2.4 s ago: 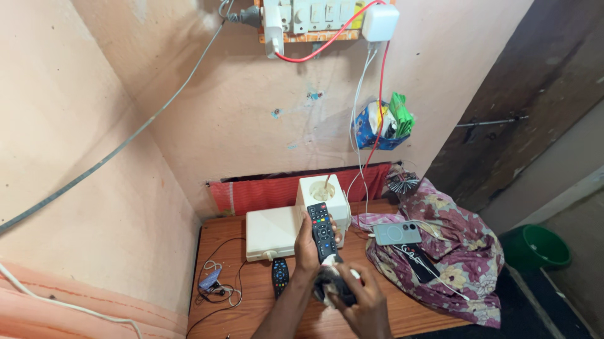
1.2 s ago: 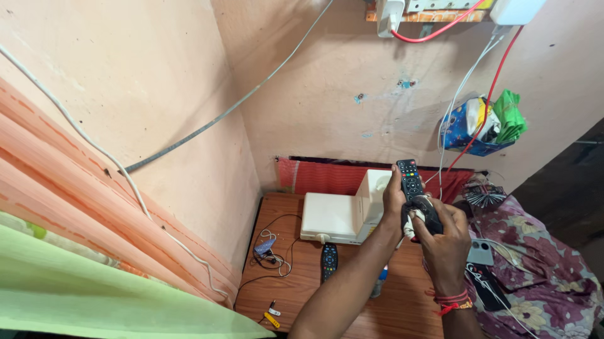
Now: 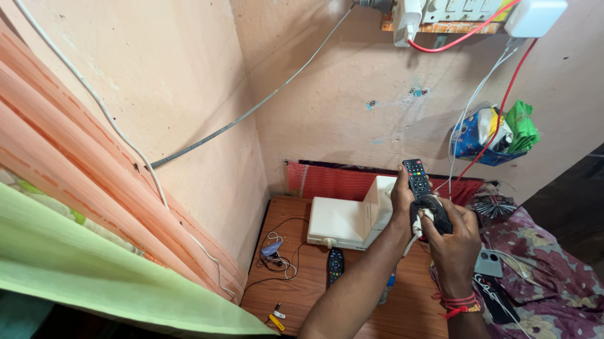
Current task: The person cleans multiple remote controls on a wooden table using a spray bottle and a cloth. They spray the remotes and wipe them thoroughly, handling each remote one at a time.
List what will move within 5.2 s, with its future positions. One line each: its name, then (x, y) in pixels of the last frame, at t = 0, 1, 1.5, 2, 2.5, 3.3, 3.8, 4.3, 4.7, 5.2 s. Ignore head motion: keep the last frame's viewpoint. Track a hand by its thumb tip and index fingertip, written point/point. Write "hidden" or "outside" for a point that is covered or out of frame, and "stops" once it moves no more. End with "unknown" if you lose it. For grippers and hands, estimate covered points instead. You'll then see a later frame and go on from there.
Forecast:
black rectangular remote with coloured buttons: (421, 190) (425, 195) (425, 195) (420, 195) (419, 194) (427, 242) (418, 222) (433, 235) (439, 223) (435, 216)
black and white cloth: (429, 216) (437, 220) (438, 221) (431, 220) (429, 219) (440, 230) (408, 248) (301, 283) (372, 212) (359, 241)
left hand: (397, 165)/(420, 175) (402, 173)/(424, 180) (401, 174)/(424, 182) (396, 173)/(419, 180) (395, 172)/(418, 181) (409, 208)/(432, 209) (394, 200)/(419, 210) (411, 203)/(434, 210) (401, 198)/(421, 207) (417, 185)/(441, 192)
right hand: (424, 216)/(439, 199) (431, 218)/(446, 203) (431, 218)/(448, 203) (425, 220)/(440, 202) (422, 218)/(438, 202) (433, 227)/(448, 213) (400, 249)/(422, 231) (296, 291)/(306, 266) (368, 222)/(381, 204) (364, 241)/(382, 218)

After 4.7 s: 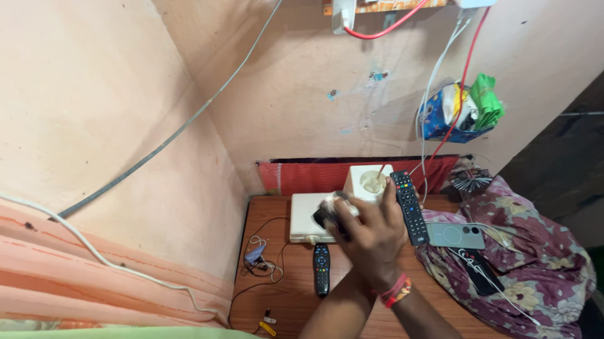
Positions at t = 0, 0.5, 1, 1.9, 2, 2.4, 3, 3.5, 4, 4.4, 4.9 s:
black rectangular remote with coloured buttons: (410, 208) (405, 202) (386, 211) (396, 237) (400, 239) (384, 217) (393, 256) (399, 251) (403, 249) (383, 224) (371, 230)
black and white cloth: (334, 213) (322, 247) (392, 239) (398, 217) (399, 199) (390, 246) (397, 234) (401, 217) (404, 214) (391, 269) (393, 259)
left hand: (370, 188)/(391, 194) (384, 173)/(408, 177) (364, 190)/(389, 196) (376, 199)/(398, 202) (380, 199)/(402, 198) (364, 194)/(388, 204) (375, 207)/(396, 214) (379, 198)/(398, 206) (382, 195)/(404, 202) (358, 191)/(385, 198) (348, 195)/(373, 197)
right hand: (332, 223)/(340, 204) (328, 245)/(342, 220) (387, 246)/(401, 221) (395, 218)/(407, 198) (392, 200)/(404, 183) (385, 248)/(397, 226) (393, 240)/(407, 217) (398, 221)/(410, 201) (399, 217)/(410, 196) (386, 274)/(396, 247) (386, 270)/(399, 245)

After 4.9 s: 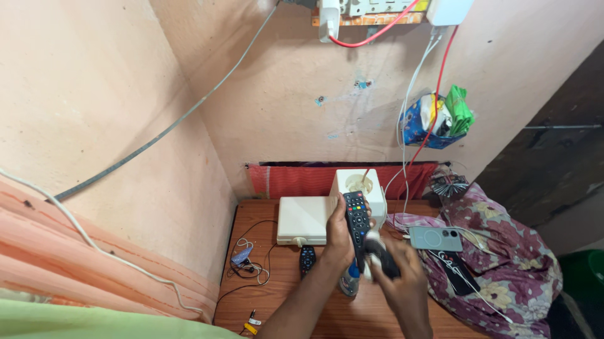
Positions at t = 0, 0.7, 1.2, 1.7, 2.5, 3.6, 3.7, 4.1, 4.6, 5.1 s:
black rectangular remote with coloured buttons: (359, 227) (364, 226) (361, 217) (369, 221) (377, 218) (397, 214) (398, 211) (388, 196) (394, 191) (395, 209)
black and white cloth: (379, 254) (385, 256) (377, 251) (386, 237) (392, 250) (405, 212) (405, 209) (395, 230) (397, 212) (402, 212)
left hand: (337, 193)/(361, 196) (345, 215)/(374, 207) (341, 205)/(373, 202) (352, 207)/(385, 206) (357, 201)/(391, 199) (381, 193)/(407, 198) (383, 188)/(408, 194) (370, 179)/(403, 178) (377, 182)/(406, 184) (380, 190)/(406, 193)
right hand: (372, 265)/(385, 241) (375, 254)/(388, 234) (372, 258)/(384, 233) (381, 243)/(394, 219) (386, 258)/(397, 233) (396, 214)/(413, 194) (398, 210)/(414, 191) (386, 235)/(403, 214) (391, 216)/(406, 194) (395, 213)/(410, 193)

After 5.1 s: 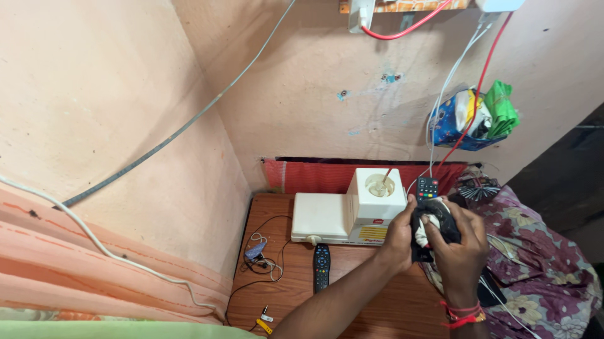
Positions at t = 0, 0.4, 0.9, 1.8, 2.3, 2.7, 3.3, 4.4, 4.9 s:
black rectangular remote with coloured buttons: (425, 217) (405, 216) (396, 220) (421, 271) (414, 273) (405, 269) (396, 267) (402, 270) (401, 234)
black and white cloth: (434, 222) (412, 256) (401, 256) (443, 232) (429, 243) (421, 257) (423, 236) (433, 236) (410, 262)
left hand: (409, 196)/(438, 200) (389, 196)/(423, 196) (380, 199)/(416, 199) (407, 237)/(433, 251) (403, 242)/(423, 250) (396, 244)/(417, 254) (391, 239)/(406, 259) (406, 245)/(420, 240) (399, 216)/(413, 212)
right hand: (426, 223)/(445, 203) (405, 256)/(422, 232) (396, 260)/(413, 235) (434, 237)/(458, 216) (424, 246)/(445, 224) (414, 262)/(434, 238) (417, 235)/(432, 215) (424, 234)/(446, 218) (404, 265)/(425, 244)

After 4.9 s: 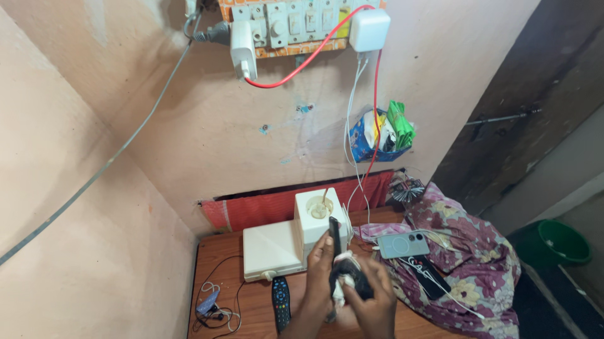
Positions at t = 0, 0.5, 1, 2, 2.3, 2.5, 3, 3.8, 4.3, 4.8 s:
black rectangular remote with coloured buttons: (336, 254) (334, 260) (344, 281) (340, 275) (354, 286) (351, 277) (359, 271) (340, 221) stops
black and white cloth: (348, 280) (350, 294) (363, 246) (370, 265) (379, 257) (372, 259) (375, 251) (370, 247) (370, 234) (369, 237)
left hand: (330, 238)/(343, 230) (327, 241)/(336, 228) (338, 258)/(354, 269) (332, 245)/(353, 250) (348, 255)/(364, 264) (338, 243)/(355, 246) (352, 237)/(367, 241) (324, 203)/(335, 210) (324, 200)/(335, 206) (322, 200)/(334, 205)
right hand: (344, 284)/(358, 258) (343, 296)/(357, 272) (355, 244)/(356, 229) (362, 266)/(363, 246) (374, 257)/(380, 238) (367, 262)/(377, 244) (370, 257)/(379, 237) (364, 249)/(377, 233) (366, 234)/(378, 220) (365, 236)/(376, 222)

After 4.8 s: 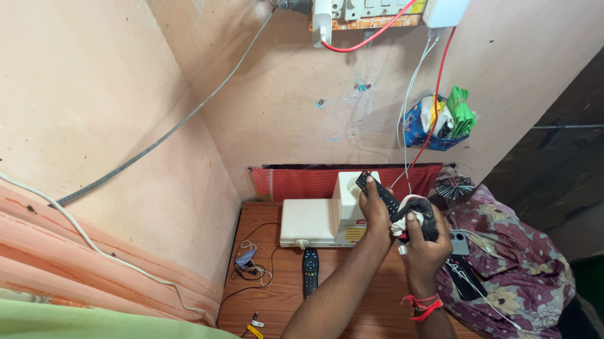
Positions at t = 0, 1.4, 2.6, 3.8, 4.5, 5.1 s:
black rectangular remote with coloured buttons: (383, 198) (396, 208) (390, 249) (382, 263) (374, 273) (391, 271)
black and white cloth: (414, 218) (416, 231) (402, 229) (404, 230) (388, 255) (406, 239)
left hand: (369, 179)/(380, 186) (396, 187)/(401, 195) (376, 223)/(400, 226) (367, 241)/(392, 255) (362, 234)/(384, 244) (379, 235)/(402, 247)
right hand: (410, 217)/(424, 206) (410, 226)/(419, 212) (398, 232)/(409, 210) (399, 238)/(414, 217) (384, 260)/(401, 237) (400, 245)/(417, 224)

